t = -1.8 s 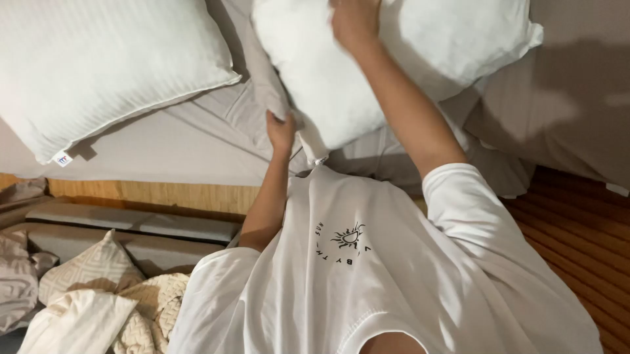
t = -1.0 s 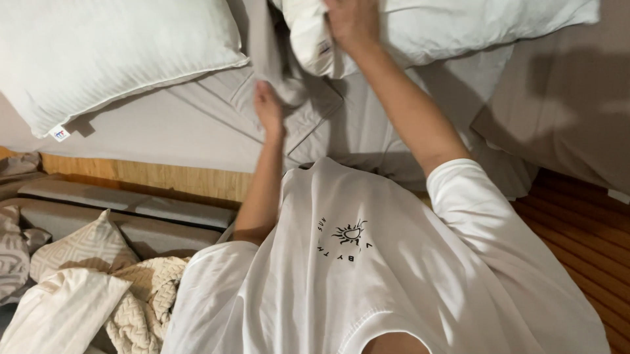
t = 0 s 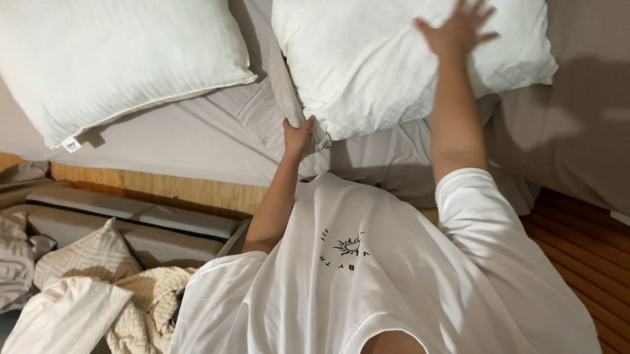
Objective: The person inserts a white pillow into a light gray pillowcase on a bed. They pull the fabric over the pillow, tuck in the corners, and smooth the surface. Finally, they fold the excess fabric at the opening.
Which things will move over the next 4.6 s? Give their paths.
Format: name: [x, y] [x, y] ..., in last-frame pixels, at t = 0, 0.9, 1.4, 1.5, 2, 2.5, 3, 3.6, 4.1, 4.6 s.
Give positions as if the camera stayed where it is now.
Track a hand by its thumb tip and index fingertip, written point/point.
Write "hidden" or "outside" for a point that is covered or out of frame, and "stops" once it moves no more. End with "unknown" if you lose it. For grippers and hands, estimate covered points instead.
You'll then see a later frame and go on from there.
white pillow: [404, 54] [400, 66] [420, 143] [416, 141] [405, 124] [399, 105] [400, 120] [417, 132] [410, 135] [428, 121]
light gray pillowcase: [285, 88] [304, 109] [301, 59] [296, 57] [290, 55] [296, 46] [300, 44] [388, 23] [372, 41] [371, 36]
left hand: [312, 117]/[288, 117] [306, 96]/[293, 77] [324, 100]/[304, 81] [312, 97]/[293, 87] [275, 98]/[249, 87] [277, 66]/[248, 37] [283, 40]/[287, 28] [387, 37]/[400, 18] [324, 76]/[325, 55] [313, 82]/[314, 74]
right hand: [415, 22]/outside [471, 101]/[471, 107] [385, 112]/[393, 107] [386, 80]/[406, 65] [396, 34]/[432, 24] [386, 39]/[433, 15] [394, 66]/[385, 65] [372, 87]/[363, 79] [429, 73]/[421, 55] [501, 55]/[496, 33]

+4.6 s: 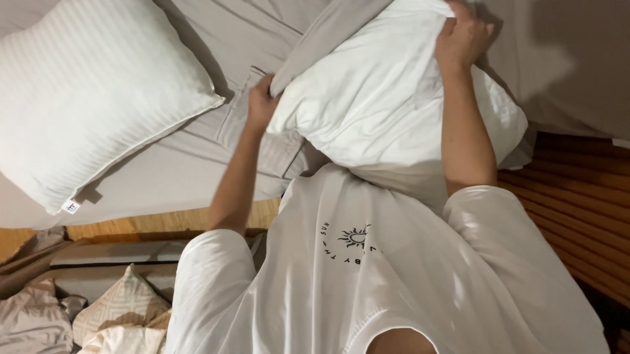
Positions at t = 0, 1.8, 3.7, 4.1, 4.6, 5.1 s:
white pillow: [399, 103] [381, 113] stops
light gray pillowcase: [325, 34] [260, 30] [290, 62] [297, 67] [285, 84] [289, 78]
left hand: [282, 93]/[281, 86] [205, 49]/[194, 24] [251, 121]/[225, 114] [284, 128]/[262, 101] [234, 134]/[240, 137] [255, 131]/[257, 129]

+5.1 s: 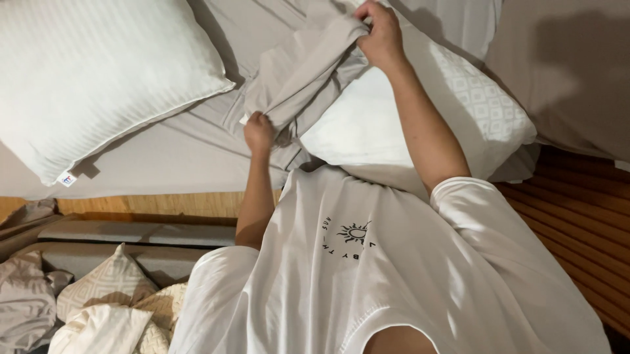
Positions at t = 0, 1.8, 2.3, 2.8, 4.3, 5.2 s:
white pillow: [404, 113] [392, 105] [391, 112] [402, 119] [407, 95] [410, 96]
light gray pillowcase: [303, 69] [255, 62] hidden hidden [395, 1] [366, 2]
left hand: [262, 120]/[264, 118] [240, 5]/outside unknown
right hand: [363, 35]/[354, 17] [368, 44]/[377, 30] [378, 75]/[373, 69] [354, 84]/[351, 87] [451, 47]/[451, 27] [446, 7]/outside

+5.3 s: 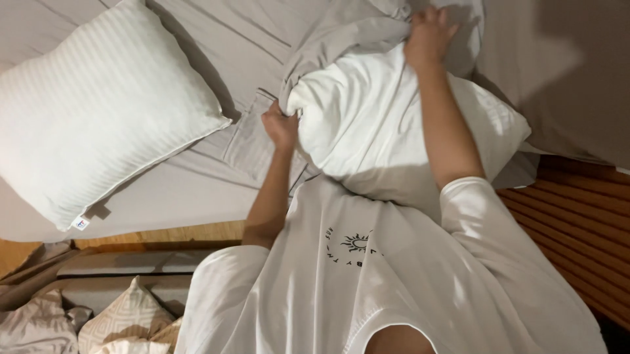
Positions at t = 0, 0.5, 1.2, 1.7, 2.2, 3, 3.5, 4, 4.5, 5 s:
white pillow: [399, 128] [409, 115] [406, 110] [413, 123] [407, 119] [411, 104] [405, 112] [401, 120] [405, 115] [406, 122]
light gray pillowcase: [340, 34] [318, 28] [290, 26] [303, 66] [303, 67] [289, 74] [290, 70] [309, 70] [309, 73] [317, 72]
left hand: [296, 109]/[287, 109] [311, 94]/[298, 95] [292, 70]/[275, 55] [318, 122]/[324, 96] [300, 123]/[288, 102] [314, 132]/[306, 128] [323, 113]/[320, 111] [324, 132]/[296, 113] [340, 137]/[337, 133] [309, 123]/[309, 121]
right hand: [411, 38]/[414, 18] [324, 75]/[315, 56] [325, 100]/[319, 65] [335, 108]/[342, 86] [341, 81]/[336, 81] [301, 59]/[303, 67] [339, 85]/[308, 73] [366, 54]/[364, 62] [344, 106]/[317, 84] [352, 101]/[356, 95]

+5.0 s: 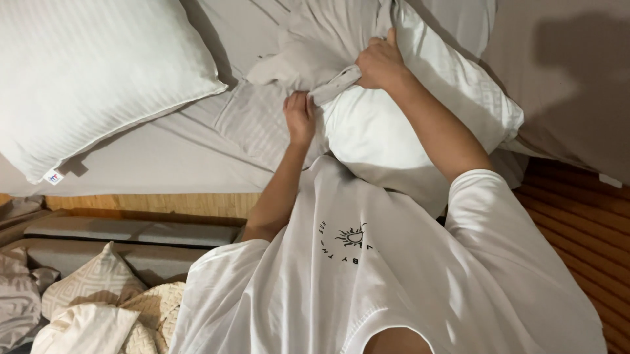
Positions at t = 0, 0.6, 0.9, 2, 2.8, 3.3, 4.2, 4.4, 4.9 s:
white pillow: [408, 108] [407, 103] [411, 104] [401, 96] [400, 106] [389, 110] [382, 113] [382, 116] [416, 109]
light gray pillowcase: [325, 44] [325, 27] [319, 33] [310, 48] [305, 44] [305, 51] [285, 70] [286, 66] [308, 27]
left hand: [310, 98]/[310, 96] [331, 99]/[310, 74] [315, 77]/[313, 65] [327, 106]/[317, 107] [321, 99]/[321, 99] [320, 113]/[309, 92] [316, 104]/[304, 81] [336, 86]/[306, 59] [317, 69]/[307, 56]
right hand: [357, 80]/[362, 75] [348, 61]/[345, 60] [345, 70]/[338, 40] [356, 46]/[325, 23] [354, 63]/[332, 45] [358, 37]/[359, 46] [334, 39]/[335, 46] [344, 42]/[347, 45] [341, 35]/[340, 34]

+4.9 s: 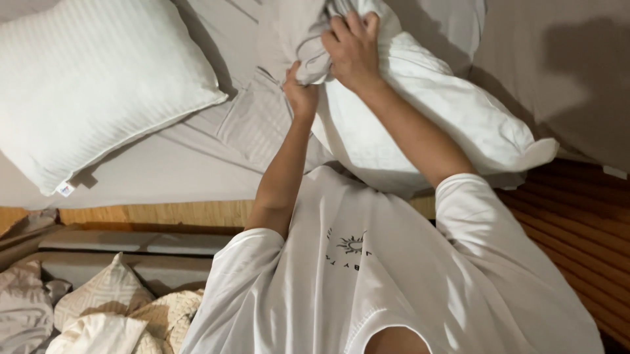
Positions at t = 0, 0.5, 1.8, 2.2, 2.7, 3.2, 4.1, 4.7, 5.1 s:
white pillow: [408, 108] [399, 105] [379, 115] [375, 131] [381, 105] [364, 108] [363, 103] [357, 124] [357, 131]
light gray pillowcase: [300, 34] [293, 43] [266, 59] [254, 48] [275, 27] [247, 47] [264, 49] [258, 50] [261, 75]
left hand: [313, 75]/[302, 64] [304, 90]/[293, 75] [289, 120]/[280, 118] [288, 92]/[248, 84] [299, 62]/[270, 40] [276, 93]/[265, 93] [281, 110]/[282, 106] [273, 100]/[253, 91] [276, 117]/[276, 115]
right hand: [330, 39]/[329, 39] [344, 39]/[354, 18] unknown

